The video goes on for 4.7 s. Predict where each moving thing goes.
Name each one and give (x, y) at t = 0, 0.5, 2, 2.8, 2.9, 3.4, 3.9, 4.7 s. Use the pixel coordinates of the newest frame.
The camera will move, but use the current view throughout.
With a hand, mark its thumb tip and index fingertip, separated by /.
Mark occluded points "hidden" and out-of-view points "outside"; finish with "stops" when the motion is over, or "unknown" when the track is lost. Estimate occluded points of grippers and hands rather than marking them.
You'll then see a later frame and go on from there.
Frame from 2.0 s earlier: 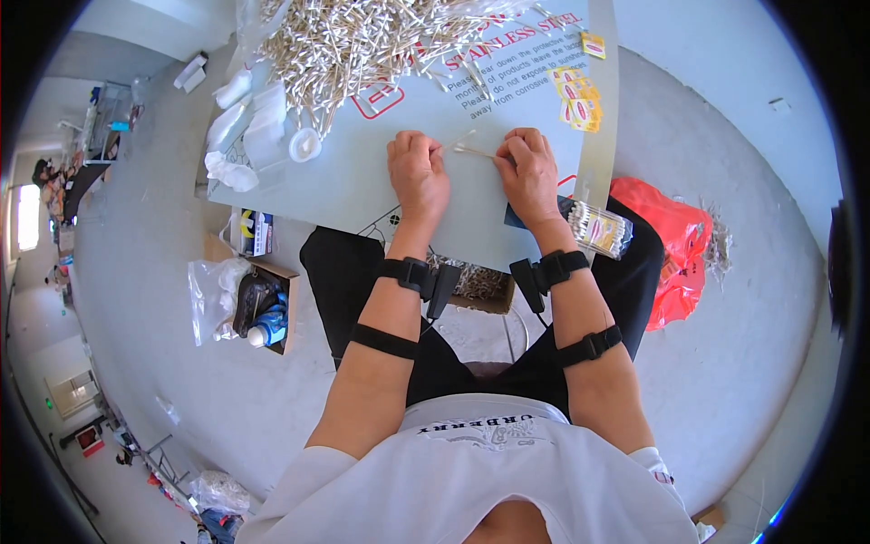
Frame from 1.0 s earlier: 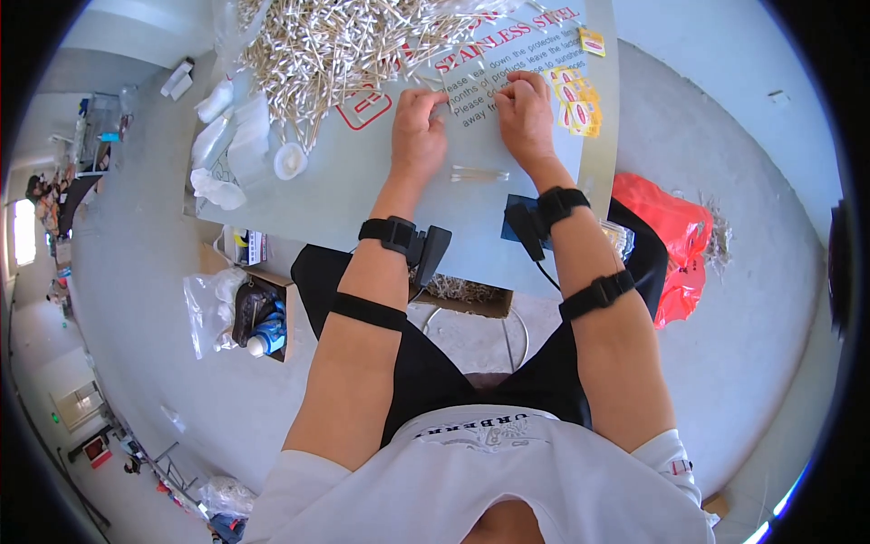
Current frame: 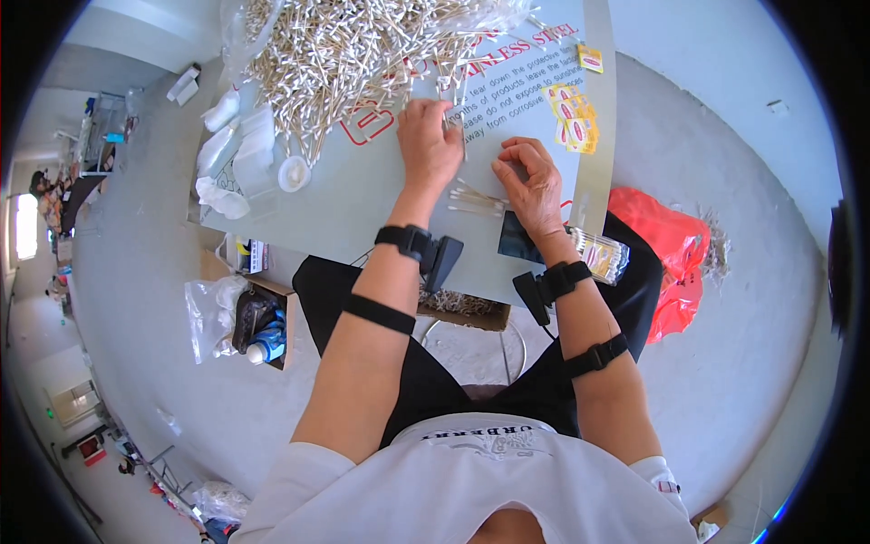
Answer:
left hand: (451, 129)/(445, 103) (426, 141)/(423, 106) (395, 156)/(390, 151) (418, 156)/(416, 155) (429, 158)/(428, 155) (454, 152)/(453, 149) (466, 156)/(473, 153) (428, 119)/(435, 87)
right hand: (498, 167)/(505, 165) (451, 148)/(475, 134) (489, 158)/(484, 157) (484, 167)/(486, 166) (485, 169)/(487, 168) (487, 176)/(486, 169) (507, 159)/(510, 153) (441, 113)/(457, 107)

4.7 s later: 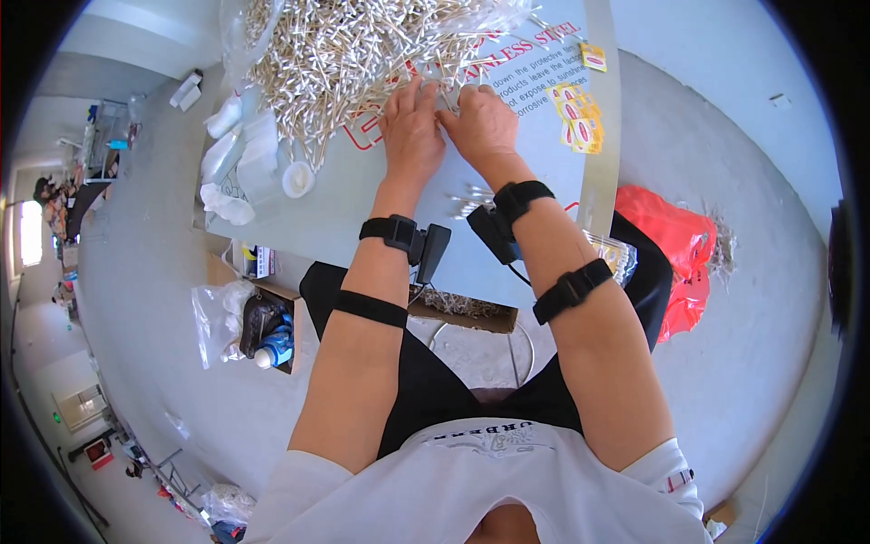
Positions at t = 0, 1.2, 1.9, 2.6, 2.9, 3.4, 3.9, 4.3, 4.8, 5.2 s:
bunch of cotton swabs: (477, 203) (477, 203) (497, 219) (521, 199) (514, 216) (513, 218) (507, 225) (508, 220) stops
left hand: (432, 121)/(438, 88) (471, 146)/(481, 114) (451, 137)/(449, 130) (523, 202)/(503, 145) (494, 187)/(463, 144) (475, 183)/(464, 152) (459, 169)/(452, 143) (469, 194)/(473, 191) (476, 194)/(475, 187) (476, 187)/(475, 182)
right hand: (446, 114)/(461, 108) (489, 143)/(490, 139) (511, 188)/(513, 186) (560, 188)/(553, 171) (564, 185)/(561, 163) (558, 199)/(558, 179) (535, 181)/(540, 162) (489, 252)/(506, 238) (485, 231)/(511, 208) (483, 233)/(514, 211)

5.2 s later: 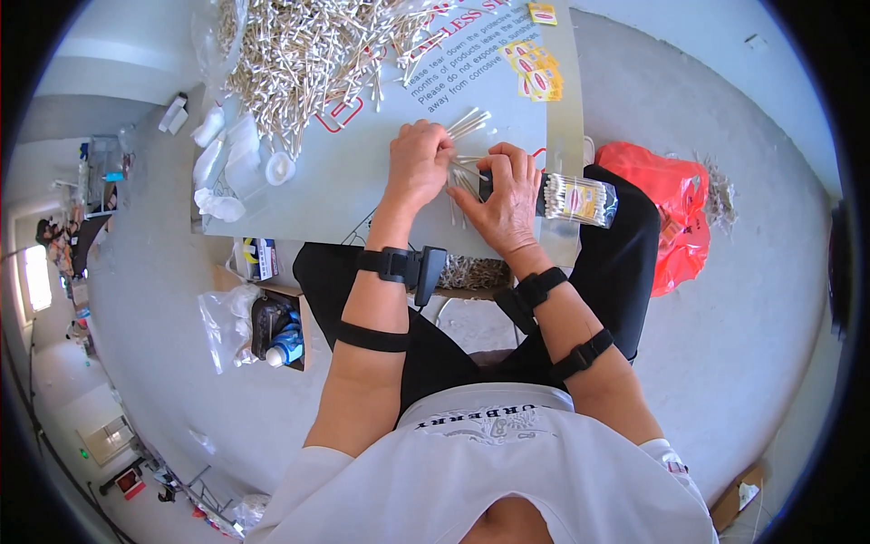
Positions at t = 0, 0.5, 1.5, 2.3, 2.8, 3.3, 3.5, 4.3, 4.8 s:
bunch of cotton swabs: (466, 162) (461, 168) (465, 165) (495, 183) (488, 182) (490, 181) (491, 183) (493, 182) (485, 181)
left hand: (447, 153)/(446, 148) (414, 227)/(410, 230) (413, 89)/(412, 86) (500, 211)/(479, 157) (456, 150)/(438, 120) (487, 203)/(485, 145) (491, 206)/(487, 156) (511, 199)/(486, 148) (436, 156)/(441, 130)
right hand: (458, 194)/(484, 168) (451, 222)/(479, 196) (481, 211)/(485, 198) (521, 180)/(530, 149) (522, 164)/(521, 139) (546, 152)/(542, 132) (534, 162)/(529, 141) (532, 167)/(524, 149) (524, 160)/(517, 141)

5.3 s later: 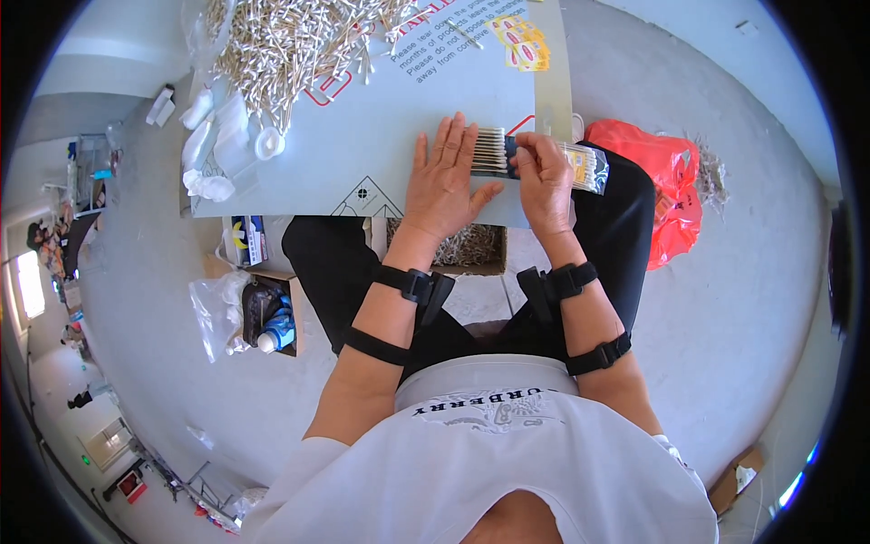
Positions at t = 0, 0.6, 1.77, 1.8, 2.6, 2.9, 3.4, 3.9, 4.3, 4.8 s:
bunch of cotton swabs: (483, 150) hidden (485, 150) (485, 150) (486, 150) (486, 151) (485, 150) (492, 152) (524, 157) (527, 158)
right hand: (518, 152)/(516, 144) (508, 160)/(509, 161) (504, 156)/(509, 156) (504, 156)/(509, 157) (508, 163)/(505, 146) (508, 162)/(506, 144) (504, 168)/(510, 131) (558, 163)/(570, 129) (555, 166)/(565, 131) (610, 149)/(594, 136)

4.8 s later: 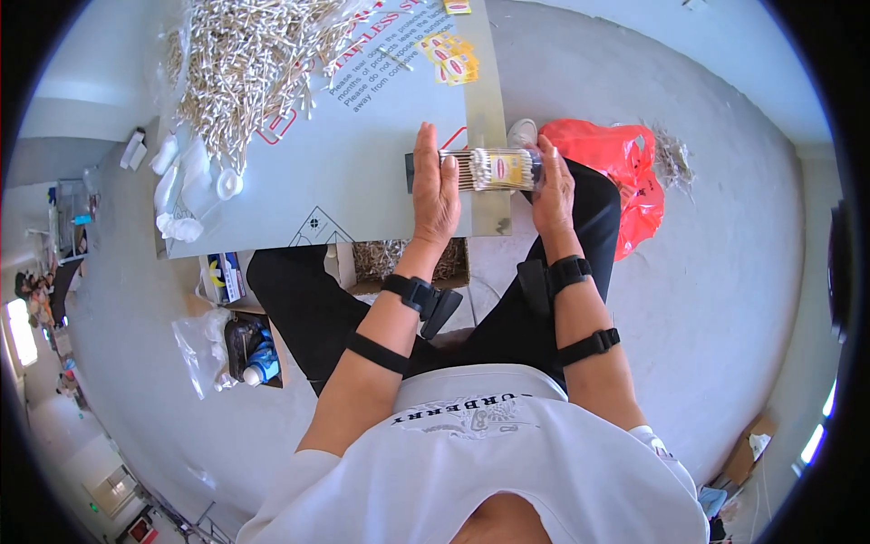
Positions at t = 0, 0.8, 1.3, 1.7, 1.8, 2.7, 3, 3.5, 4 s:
bunch of cotton swabs: (465, 170) (487, 170) hidden hidden hidden hidden hidden hidden hidden
clear swab packet with yellow label: (506, 169) (509, 169) (509, 169) (508, 170) (510, 170) (525, 169) (527, 169) (526, 168) (516, 170)
left hand: (455, 159)/(430, 125) (469, 141)/(457, 128) (479, 147)/(475, 124) (465, 148)/(471, 144) (470, 145)/(479, 145) (489, 160)/(481, 146) (492, 157)/(481, 139) (484, 161)/(474, 143) (482, 158)/(480, 144)
right hand: (551, 148)/(536, 138) (516, 161)/(531, 130) (503, 187)/(498, 150) (504, 188)/(499, 150) (503, 187)/(497, 149) (544, 157)/(540, 155) (519, 156)/(524, 159) (533, 163)/(572, 125) (510, 192)/(506, 150)

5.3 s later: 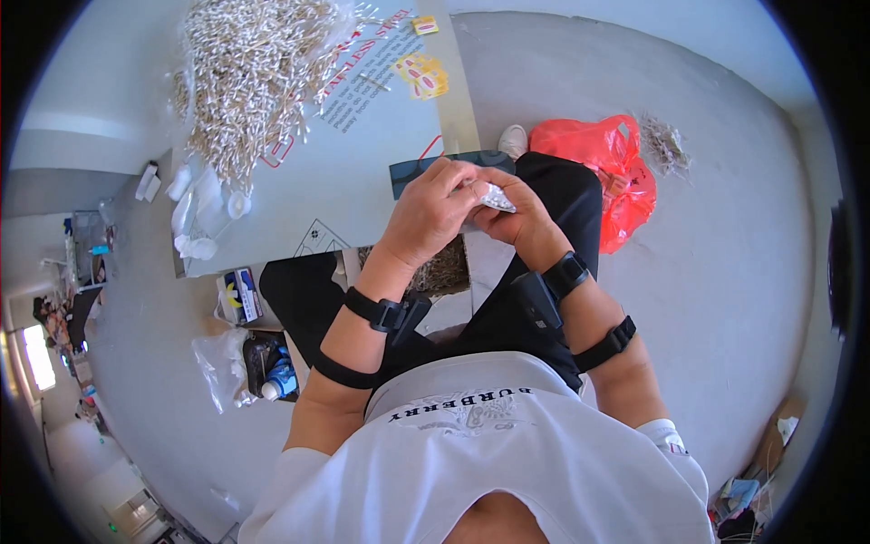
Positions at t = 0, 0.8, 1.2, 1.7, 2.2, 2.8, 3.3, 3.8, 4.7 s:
clear swab packet with yellow label: (495, 197) (446, 196) (436, 202) (434, 200) (431, 202) (433, 201) (429, 200) (425, 200) (438, 199)
left hand: (472, 198)/(484, 182) (430, 201)/(428, 190) (423, 199)/(417, 197) (421, 199)/(415, 197) (420, 206)/(416, 200) (434, 209)/(431, 195) (412, 197)/(410, 196) stops
right hand: (475, 162)/(473, 172) (449, 203)/(445, 187) (443, 197)/(448, 193) (442, 196)/(445, 192) (443, 200)/(446, 197) (440, 197)/(444, 194) (438, 198)/(444, 194) (440, 195)/(446, 191) (463, 194)/(465, 189)

